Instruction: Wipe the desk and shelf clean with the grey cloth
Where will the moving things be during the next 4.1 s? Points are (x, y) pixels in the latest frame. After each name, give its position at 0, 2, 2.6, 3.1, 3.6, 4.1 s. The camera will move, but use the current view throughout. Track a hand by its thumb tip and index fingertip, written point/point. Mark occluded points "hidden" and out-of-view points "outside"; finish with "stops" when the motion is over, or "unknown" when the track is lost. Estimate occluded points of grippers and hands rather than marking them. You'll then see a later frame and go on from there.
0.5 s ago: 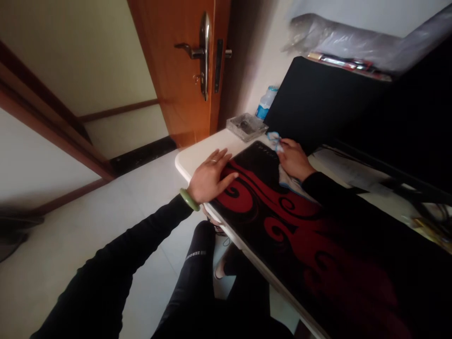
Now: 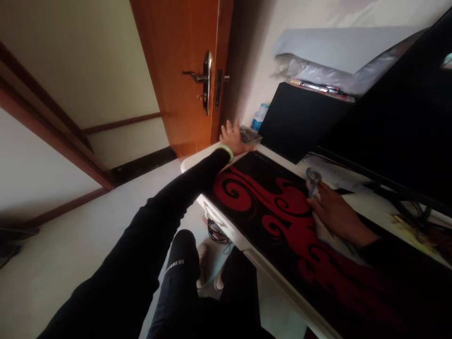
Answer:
grey cloth with blue trim: (326, 224) (264, 202) (285, 235) (246, 168) (238, 148) (214, 205)
square glass ashtray: (248, 136) (303, 171) (310, 173) (302, 174) stops
left hand: (256, 151)/(238, 121) (310, 188)/(291, 155) (313, 183)/(295, 143) (220, 154)/(207, 143) (203, 142)/(197, 135) (182, 138)/(186, 135)
right hand: (305, 198)/(305, 179) (228, 208)/(223, 189) (249, 220)/(240, 202) (237, 157)/(248, 149) (227, 140)/(236, 134) (196, 190)/(188, 175)

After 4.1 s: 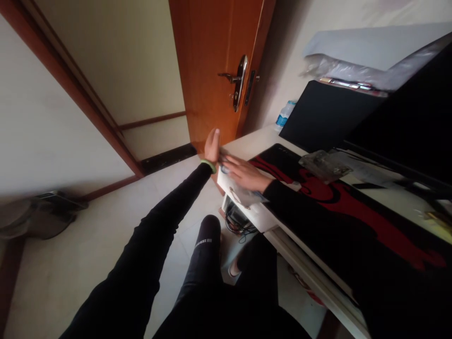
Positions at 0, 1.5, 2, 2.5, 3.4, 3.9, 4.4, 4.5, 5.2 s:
grey cloth with blue trim: (242, 186) (235, 183) (238, 194) (242, 209) (276, 155) (274, 152) (266, 141) (266, 146) (263, 152)
left hand: (217, 128)/(218, 127) (217, 142)/(214, 142) unknown

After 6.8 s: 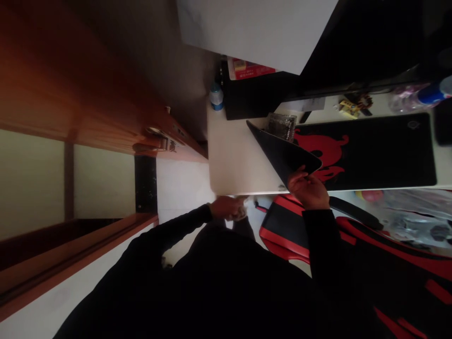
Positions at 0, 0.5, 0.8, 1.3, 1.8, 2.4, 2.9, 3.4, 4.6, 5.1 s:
grey cloth with blue trim: (237, 206) (226, 142) (229, 130) (236, 140) (245, 164) (236, 137) (234, 175) (236, 168) (271, 182) (289, 190)
black desk mat with red dragon: (342, 153) (341, 154) (343, 152) (343, 153) (345, 154) (343, 155) (339, 156) (349, 154) stops
left hand: (236, 206)/(242, 206) (236, 163)/(235, 148) (243, 145)/(241, 131) (245, 156)/(249, 145) (245, 184)/(253, 174) (247, 151)/(249, 138) (250, 189)/(254, 184) (252, 179)/(263, 180) (255, 151)/(253, 149) (249, 177)/(253, 175)
right hand: (303, 175)/(306, 165) (306, 171)/(309, 162) (306, 173)/(308, 163) (302, 175)/(305, 165) (298, 174)/(306, 168) (303, 173)/(306, 165) (248, 194)/(250, 192) (232, 183)/(233, 172) (276, 198)/(273, 192) unknown

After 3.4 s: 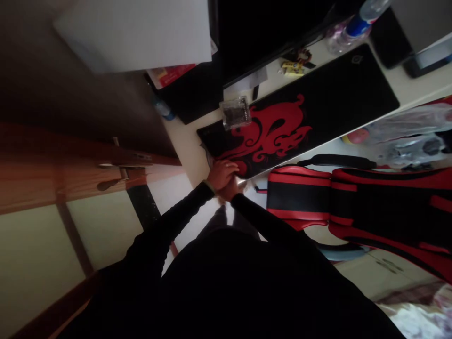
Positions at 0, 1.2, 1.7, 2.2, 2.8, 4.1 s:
grey cloth with blue trim: (214, 167) (250, 167) (269, 168) (289, 169) (290, 114) (342, 167)
black desk mat with red dragon: (300, 115) (309, 113) (308, 115) (300, 110) stops
left hand: (229, 172)/(240, 169) (221, 145)/(218, 145) (225, 172)/(228, 168) (282, 159)/(290, 148) unknown
right hand: (215, 182)/(213, 172) (260, 180)/(256, 176) unknown

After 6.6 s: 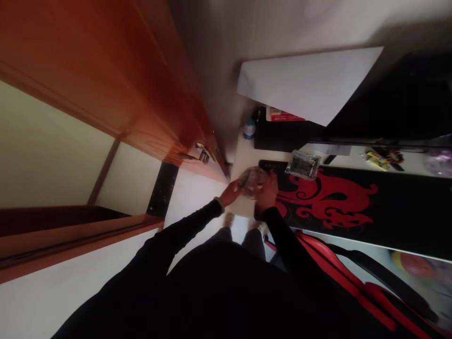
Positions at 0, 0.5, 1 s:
grey cloth with blue trim: (251, 181) (264, 161) (271, 159)
right hand: (252, 182)/(260, 173) (256, 158)/(270, 153) (264, 166)/(270, 157)

